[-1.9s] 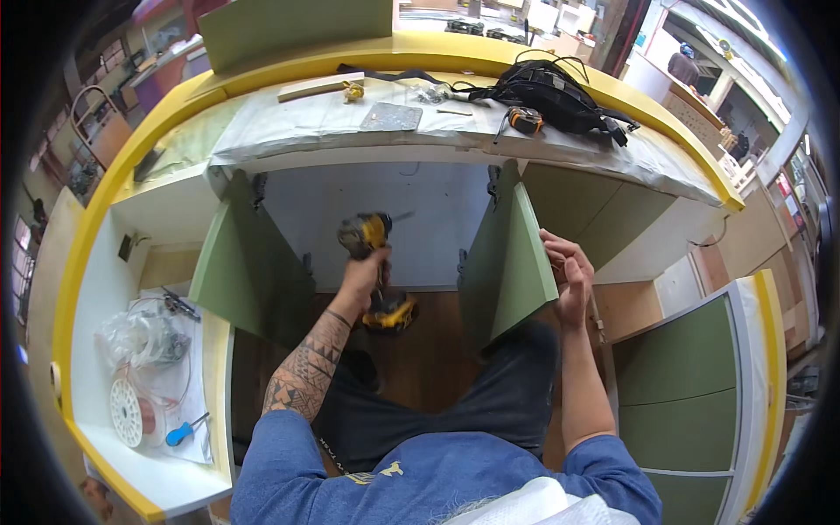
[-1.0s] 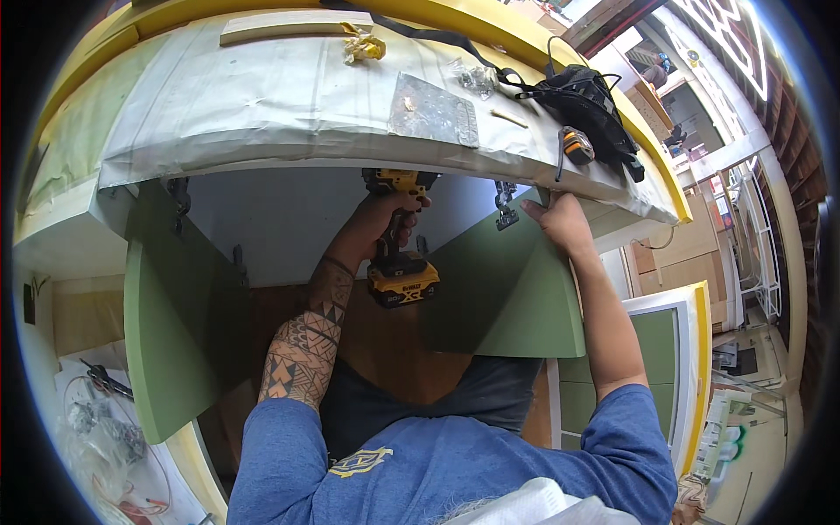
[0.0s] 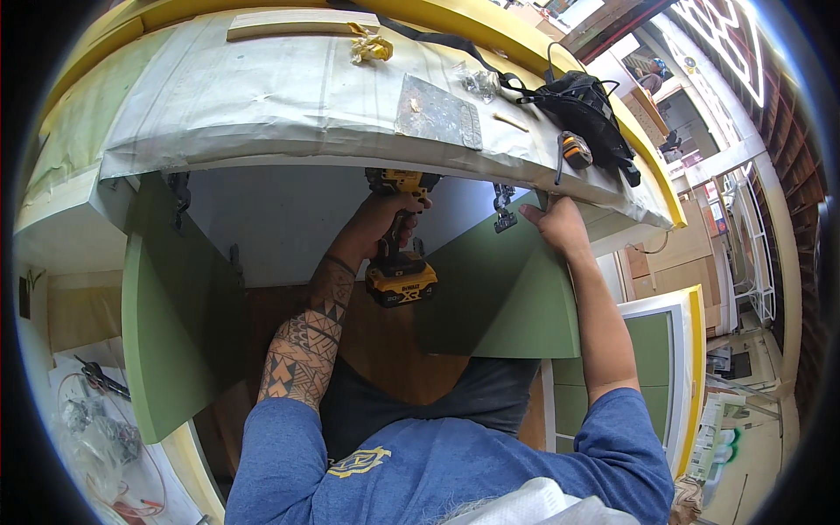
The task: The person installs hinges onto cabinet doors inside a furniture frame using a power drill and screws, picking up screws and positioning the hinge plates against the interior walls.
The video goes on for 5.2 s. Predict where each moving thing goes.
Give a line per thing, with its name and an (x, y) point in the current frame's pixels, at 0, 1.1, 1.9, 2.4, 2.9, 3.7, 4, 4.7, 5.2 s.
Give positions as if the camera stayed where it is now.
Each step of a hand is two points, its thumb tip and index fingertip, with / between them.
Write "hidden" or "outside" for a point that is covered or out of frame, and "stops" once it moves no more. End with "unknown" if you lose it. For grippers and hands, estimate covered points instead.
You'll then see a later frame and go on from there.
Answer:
yellow and black cordless drill: (399, 236) (396, 231) (395, 231) (396, 233) (398, 233) (395, 237) (335, 236) (248, 323) (263, 306)
green cabinet door: (504, 289) (504, 290) (505, 290) (505, 290) (506, 291) (505, 289) (504, 293) (420, 236) (415, 226)
left hand: (418, 201)/(425, 204) (416, 200)/(418, 204) (419, 186)/(415, 201) (419, 184)/(414, 202) (422, 185)/(418, 204) (416, 188)/(416, 206) (357, 194)/(353, 208) (254, 286)/(252, 285) (275, 266)/(270, 270)
right hand: (523, 206)/(542, 199) (523, 210)/(542, 200) (523, 210)/(541, 194) (521, 210)/(541, 200) (520, 206)/(542, 206) (529, 211)/(534, 221) (572, 270)/(540, 260) (404, 238)/(468, 195) (396, 233)/(460, 182)

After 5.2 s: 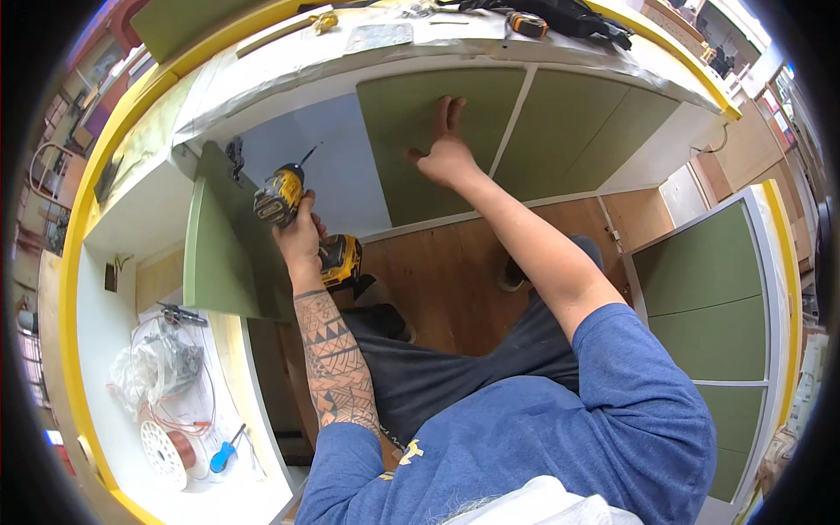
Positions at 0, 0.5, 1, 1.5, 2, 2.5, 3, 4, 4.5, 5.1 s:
yellow and black cordless drill: (306, 226) (306, 229) (308, 227) (329, 225) (409, 276) (441, 316) stops
green cabinet door: (433, 144) (439, 144) (441, 146) (475, 165) (539, 149) (523, 185) stops
small clear plastic screw packet: hidden hidden hidden hidden hidden hidden hidden (365, 1) (429, 195) (395, 5)
left hand: (310, 190)/(310, 198) (312, 189)/(313, 198) (313, 191)/(312, 201) (325, 195)/(329, 196) (400, 239)/(409, 247) (445, 330)/(445, 317) (446, 319)/(444, 325) outside (420, 184)/(425, 181) (407, 223)/(405, 219)
right hand: (409, 148)/(451, 93) (374, 146)/(378, 93) (374, 133)/(376, 84) (433, 181)/(454, 167) (563, 192)/(581, 183) (565, 240)/(576, 231) (558, 238)/(567, 231) (642, 175)/(640, 158) (439, 188)/(426, 189) (390, 5)/(395, 2)

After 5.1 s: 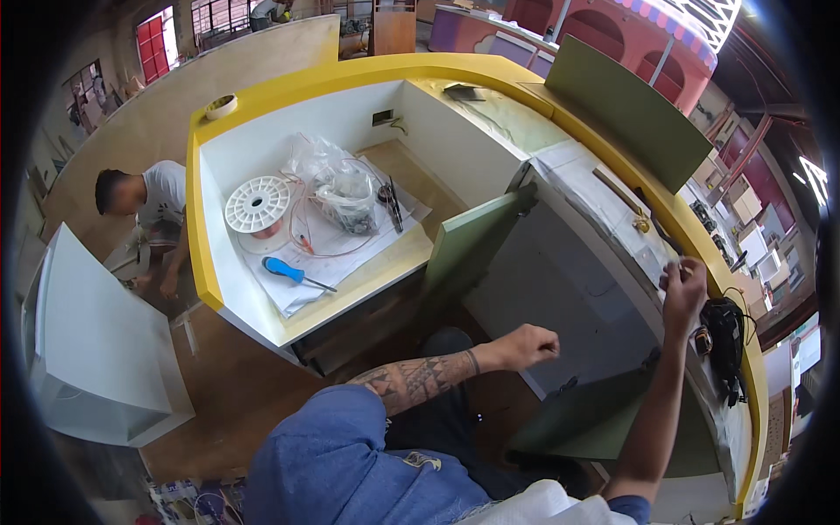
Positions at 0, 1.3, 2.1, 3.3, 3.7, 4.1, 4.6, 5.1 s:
small clear plastic screw packet: (677, 264) hidden hidden (676, 274) (678, 276) (693, 275) (564, 334) (534, 357)
left hand: (555, 355)/(556, 352) (540, 354)/(540, 353) (543, 356)/(543, 355) (528, 359)/(533, 358) (528, 369)/(530, 360) (532, 375)/(533, 367) (557, 339)/(560, 336) (535, 355)/(536, 354)
right hand: (676, 262)/(679, 262) (650, 243)/(653, 241) (657, 238)/(655, 233) (683, 271)/(683, 265) (679, 276)/(676, 270) (699, 265)/(698, 265) (577, 332)/(579, 329) (539, 357)/(543, 351)

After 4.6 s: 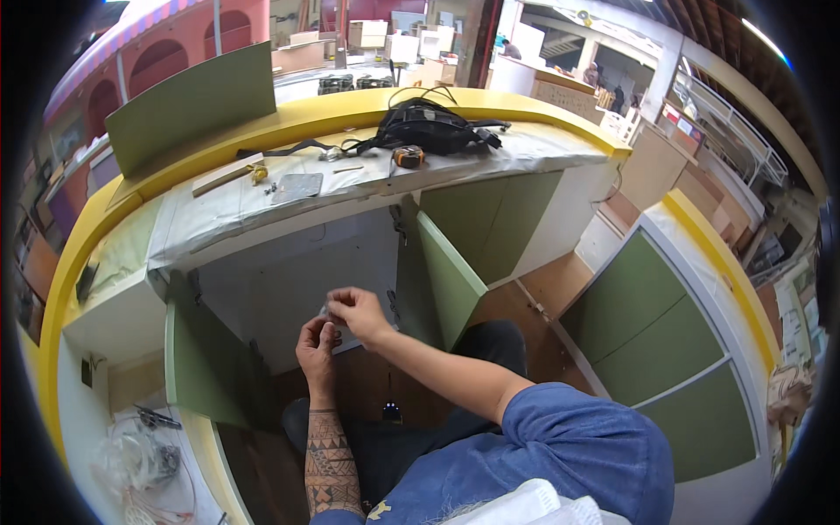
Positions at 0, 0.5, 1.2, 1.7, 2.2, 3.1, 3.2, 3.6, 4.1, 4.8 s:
small clear plastic screw packet: (327, 311) (342, 345) (345, 337) (370, 338) hidden hidden hidden hidden hidden hidden
left hand: (328, 321)/(327, 315) (340, 343)/(340, 341) (340, 334)/(341, 336) (360, 350)/(360, 348) (353, 342)/(350, 338) (355, 335)/(352, 332) (350, 337)/(348, 334) (353, 335)/(351, 333) (349, 335)/(346, 333) (346, 334)/(345, 332)
right hand: (330, 296)/(329, 291) (343, 341)/(340, 332) (341, 331)/(338, 331) (361, 318)/(358, 321) (286, 166)/(288, 161) (296, 148)/(288, 149) (289, 153)/(284, 156) (295, 161)/(286, 159) (289, 164)/(289, 161) (283, 163)/(285, 164)

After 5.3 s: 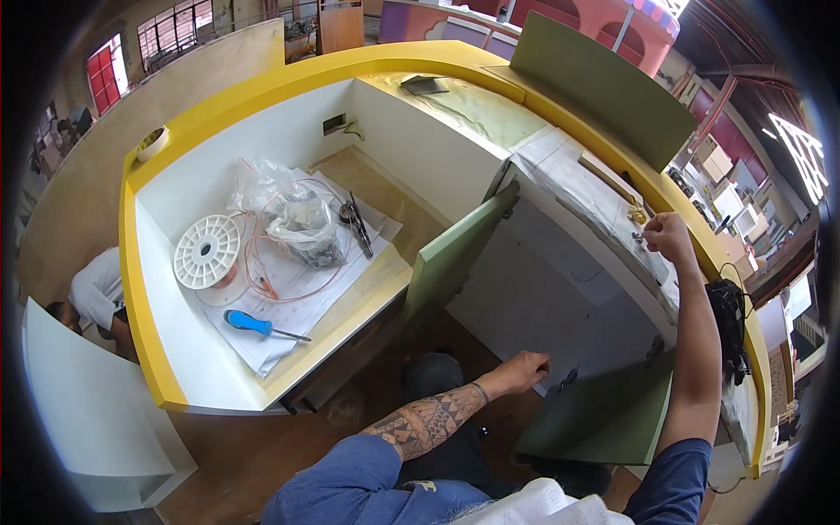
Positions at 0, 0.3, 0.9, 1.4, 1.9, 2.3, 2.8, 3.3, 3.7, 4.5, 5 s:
small clear plastic screw packet: hidden hidden hidden (655, 229) (563, 341) (553, 363) (548, 370) (553, 378) (565, 385) (555, 390) (551, 390)
left hand: (546, 371)/(545, 367) (547, 370)/(545, 366) (547, 372)/(546, 368) (542, 369)/(543, 358) (559, 345)/(562, 325) (553, 357)/(555, 353) (552, 358)/(552, 358) (558, 362)/(558, 361) (569, 375)/(570, 372) (555, 389)/(554, 382) (553, 381)/(554, 381)
right hand: (647, 229)/(650, 231) (647, 226)/(652, 229) (651, 230)/(655, 235) (656, 221)/(649, 230) (572, 338)/(564, 341) (562, 363)/(555, 363) (555, 368)/(547, 366) (559, 377)/(555, 376) (567, 387)/(565, 386) (559, 393)/(555, 394) (555, 393)/(551, 393)

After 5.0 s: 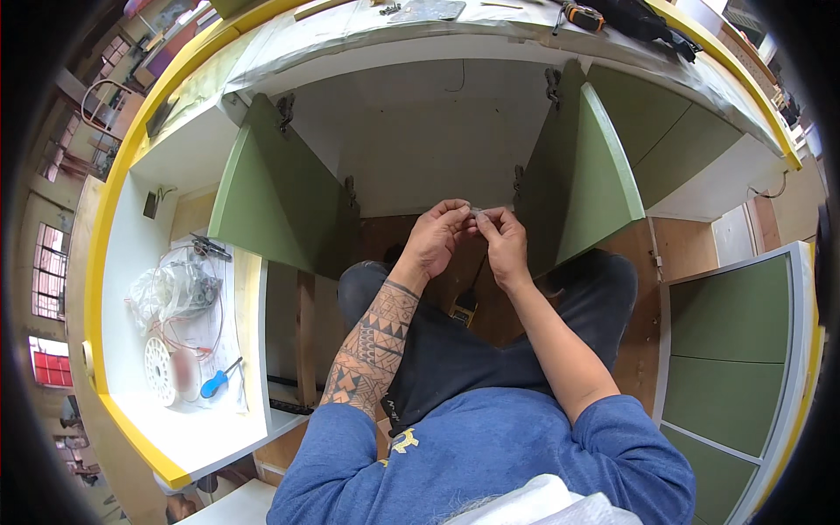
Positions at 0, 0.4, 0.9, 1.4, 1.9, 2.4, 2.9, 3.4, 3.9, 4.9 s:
yellow and black cordless drill: (463, 307) (463, 307) (470, 315) (462, 316) (449, 242) (435, 236) (435, 238) (428, 230) stops
left hand: (464, 204)/(467, 202) (431, 202)/(436, 202) (408, 219)/(412, 214) (361, 199)/(367, 194) (380, 209)/(381, 207) (375, 202)/(382, 203) (375, 201)/(381, 202) (372, 202)/(368, 195) (371, 209)/(371, 206) (393, 219)/(396, 218)
right hand: (481, 212)/(479, 214) (474, 232)/(473, 234) (494, 325)/(492, 327) (464, 339)/(467, 337) (441, 226)/(439, 230) (425, 216)/(420, 222) (426, 216)/(423, 222) (418, 208)/(411, 212) (419, 214)/(417, 221) (420, 213)/(419, 218)

